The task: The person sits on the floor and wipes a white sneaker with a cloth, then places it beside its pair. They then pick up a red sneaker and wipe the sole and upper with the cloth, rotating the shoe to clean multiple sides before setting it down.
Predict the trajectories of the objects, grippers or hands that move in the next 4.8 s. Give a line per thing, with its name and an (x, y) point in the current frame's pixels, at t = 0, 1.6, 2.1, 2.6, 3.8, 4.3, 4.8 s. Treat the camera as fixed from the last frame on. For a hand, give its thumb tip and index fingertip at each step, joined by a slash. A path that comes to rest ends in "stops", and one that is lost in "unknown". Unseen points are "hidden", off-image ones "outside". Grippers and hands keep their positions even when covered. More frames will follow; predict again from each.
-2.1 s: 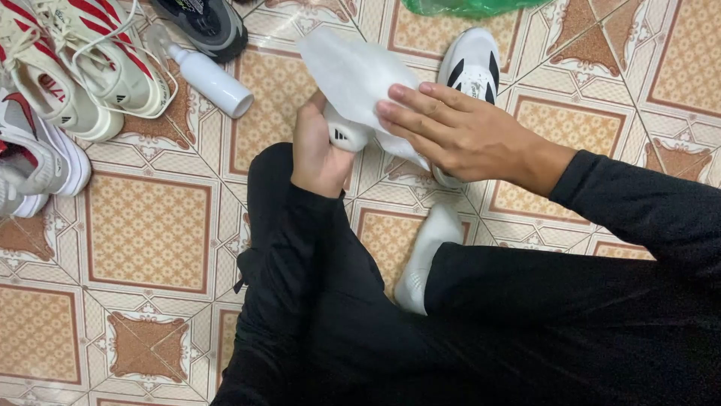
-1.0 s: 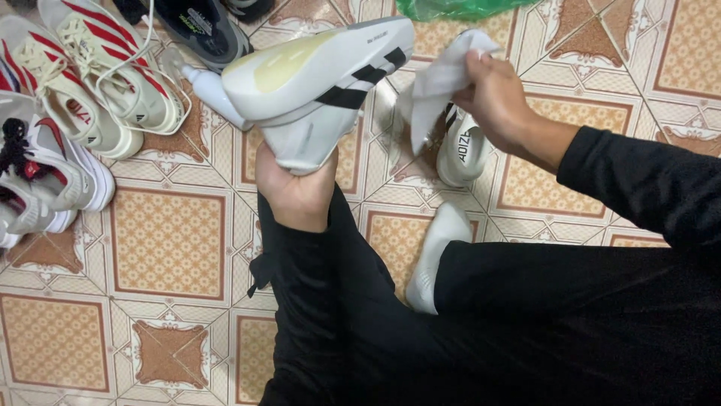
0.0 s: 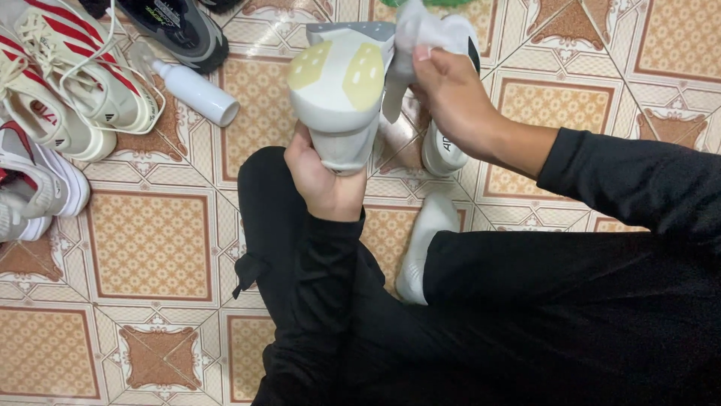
white sneaker with black stripes: (341, 90) (248, 110) (280, 71) (302, 77) (310, 66) (316, 64) (319, 55)
white wiping cloth: (408, 51) (412, 79) (389, 51) (457, 24) (461, 96) (445, 111) (376, 98)
left hand: (310, 112)/(321, 76) (382, 110)/(349, 94) (381, 108)/(359, 89) (299, 88)/(272, 62) (326, 84)/(284, 45) (316, 85)/(275, 45) (353, 103)/(297, 47)
right hand: (417, 46)/(412, 88) (423, 63)/(399, 79) (444, 24)/(428, 10) outside/(502, 13) (429, 68)/(458, 79) (415, 87)/(421, 96) (355, 77)/(357, 76)

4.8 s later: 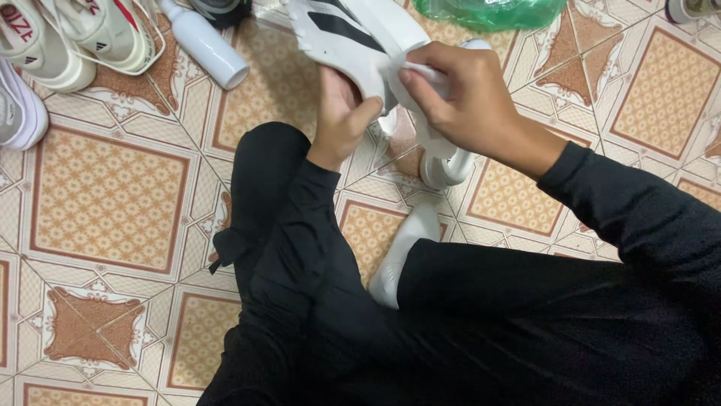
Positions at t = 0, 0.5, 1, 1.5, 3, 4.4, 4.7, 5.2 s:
white sneaker with black stripes: (360, 39) (374, 51) (374, 54) (375, 59) (358, 62) (367, 66) (345, 65) (338, 63)
white wiping cloth: (417, 96) (397, 98) (404, 91) (410, 97) (397, 121) (367, 129) (380, 141) (386, 135)
left hand: (381, 96)/(340, 25) (393, 108)/(363, 41) (376, 111)/(356, 39) (383, 105)/(359, 42) (316, 55)/(326, 40) (323, 58)/(349, 42) (292, 54)/(309, 32) (339, 59)/(320, 42)
right hand: (404, 71)/(403, 70) (408, 116)/(414, 116) (422, 106)/(428, 104) (415, 106)/(416, 105) (400, 103)/(385, 108) (388, 149)/(365, 133) (402, 148)/(383, 141) (400, 141)/(383, 123)

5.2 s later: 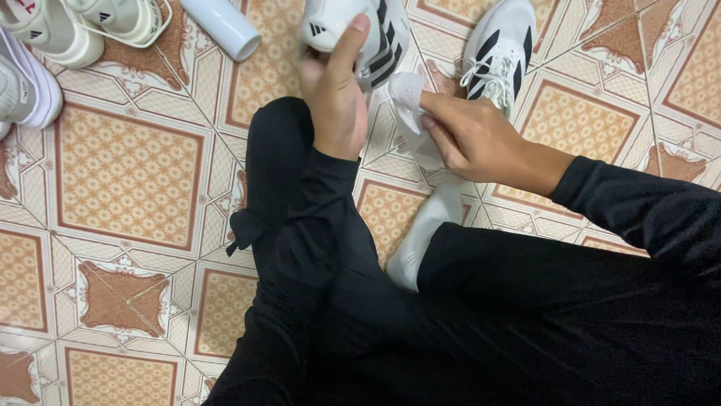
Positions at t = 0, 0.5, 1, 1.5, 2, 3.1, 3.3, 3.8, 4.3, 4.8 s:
white sneaker with black stripes: (360, 32) (380, 35) (387, 47) (387, 43) (393, 54) (377, 55) (385, 59) (406, 47) (350, 8) (362, 21)
white wiping cloth: (412, 113) (445, 98) (483, 73) (502, 59) (460, 70) (461, 108) (460, 104) (467, 109) (470, 104) (466, 103)
left hand: (361, 26)/(341, 6) (375, 59)/(352, 13) (338, 27)/outside (359, 32)/outside (369, 36)/(373, 0) (294, 43)/(369, 28) (302, 70)/(368, 27) (354, 108)/(356, 21) (364, 52)/(355, 20) (358, 50)/(342, 10)
right hand: (427, 120)/(409, 100) (462, 85)/(444, 69) (516, 41)/(493, 21) (522, 33)/(499, 12) (481, 70)/(462, 56) (469, 97)/(455, 99) (468, 97)/(454, 97) (471, 94)/(457, 94) stops

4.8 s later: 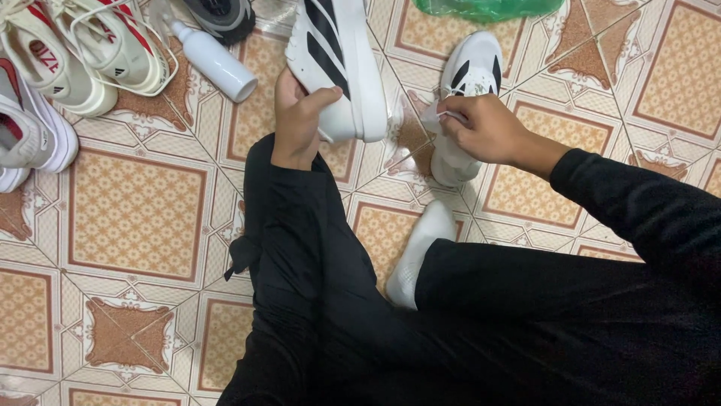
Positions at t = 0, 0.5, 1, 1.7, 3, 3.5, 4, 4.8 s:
white sneaker with black stripes: (340, 62) (350, 77) (357, 83) (357, 51) (360, 91) (354, 90) (352, 90) (440, 102)
white sneaker with black stripes: (467, 96) (467, 96) (467, 96) (467, 96) (467, 96) (467, 96) (467, 96) (524, 84)
white wiping cloth: (442, 126) (443, 122) (443, 120) (464, 100) (482, 88) (529, 68) (477, 192) (473, 187)
left hand: (338, 86)/(322, 54) (326, 113)/(317, 58) (327, 111)/(325, 65) (372, 90)/(336, 113) (374, 130)/(360, 110) (385, 129)/(373, 97) (404, 157)/(387, 147) (457, 179)/(451, 159)
right hand: (447, 118)/(436, 120) (452, 113)/(441, 119) (453, 111)/(444, 120) (481, 69)/(466, 75) (493, 63)/(483, 74) (562, 28)/(560, 29) (492, 172)/(483, 173) (453, 180)/(464, 186)

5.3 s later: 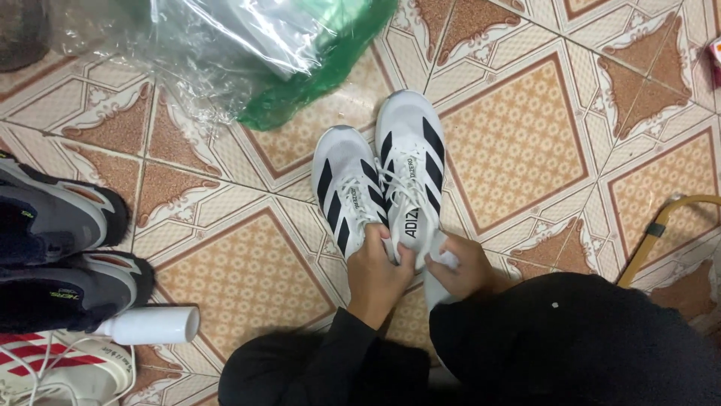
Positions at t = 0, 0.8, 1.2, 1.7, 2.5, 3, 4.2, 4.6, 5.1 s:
white sneaker with black stripes: (410, 175) (414, 211) (413, 213) (416, 210) stops
white wiping cloth: (443, 254) (489, 199) (445, 178) (449, 202) (450, 238) (437, 226) (438, 210) (433, 231) (435, 232)
left hand: (398, 247)/(386, 238) (366, 273)/(353, 257) (370, 270)/(362, 258) (373, 270)/(369, 255) (376, 270)/(370, 254) (373, 269)/(370, 254) (376, 270)/(374, 254) (377, 273)/(376, 255) (371, 267)/(368, 252)
right hand: (427, 258)/(443, 258) (486, 189)/(486, 186) (459, 183)/(440, 170) (462, 211)/(439, 192) (459, 245)/(445, 230) (443, 234)/(432, 219) (446, 233)/(433, 210) (443, 256)/(432, 232) (444, 252)/(433, 229)

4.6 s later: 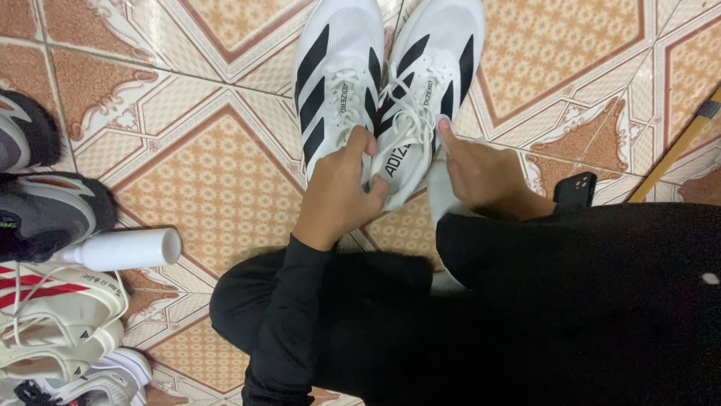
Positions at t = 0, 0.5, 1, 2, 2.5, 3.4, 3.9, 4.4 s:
white sneaker with black stripes: (339, 85) (334, 81) (322, 75) (320, 83) (296, 74) (239, 44) (114, 164) (180, 147)
white sneaker with black stripes: (427, 92) (424, 90) (407, 90) (408, 95) (394, 95) (319, 94) (202, 99) (243, 94)
white wiping cloth: (443, 126) (446, 127) (429, 126) (434, 149) (440, 173) (449, 157) stops
left hand: (376, 180)/(373, 158) (368, 174)/(364, 155) (360, 174)/(349, 155) (362, 171)/(351, 154) (329, 169)/(308, 145) (269, 175)/(233, 156) (269, 210)/(248, 227) (280, 157)/(241, 153)
right hand: (454, 156)/(441, 127) (456, 151)/(443, 123) (444, 140)/(429, 114) (444, 160)/(432, 147) (452, 176)/(437, 168) (464, 167)/(454, 157) (461, 166)/(451, 148) (468, 159)/(454, 144)

